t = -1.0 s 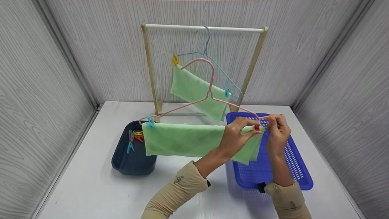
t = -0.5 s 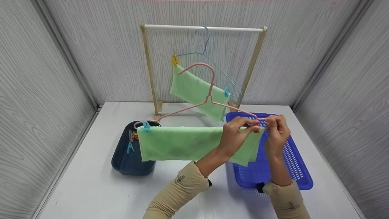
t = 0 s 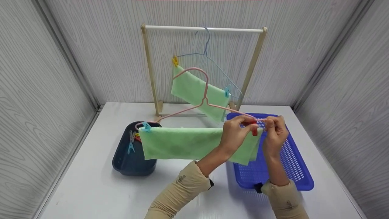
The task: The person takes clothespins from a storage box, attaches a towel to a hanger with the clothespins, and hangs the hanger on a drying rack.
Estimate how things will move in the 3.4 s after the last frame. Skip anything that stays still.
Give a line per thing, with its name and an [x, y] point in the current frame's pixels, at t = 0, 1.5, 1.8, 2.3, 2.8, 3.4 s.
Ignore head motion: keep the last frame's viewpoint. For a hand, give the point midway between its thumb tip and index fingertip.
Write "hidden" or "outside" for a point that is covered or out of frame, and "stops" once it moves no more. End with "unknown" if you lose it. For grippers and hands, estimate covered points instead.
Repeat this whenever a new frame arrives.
pink wire hanger: [205, 103] [225, 88] [221, 88] [219, 82] [207, 82] [211, 65]
light green towel: [198, 144] [214, 134] [214, 133] [208, 130] [203, 131] [202, 118]
red clothespin: [254, 128] [267, 125] [265, 126] [255, 126] [245, 125] [245, 108]
light blue clothespin: [146, 127] [166, 103] [169, 103] [166, 96] [160, 97] [162, 81]
left hand: [254, 120] [156, 100] [158, 101] [154, 94] [150, 95] [152, 83]
right hand: [264, 117] [277, 115] [274, 116] [268, 117] [262, 120] [260, 109]

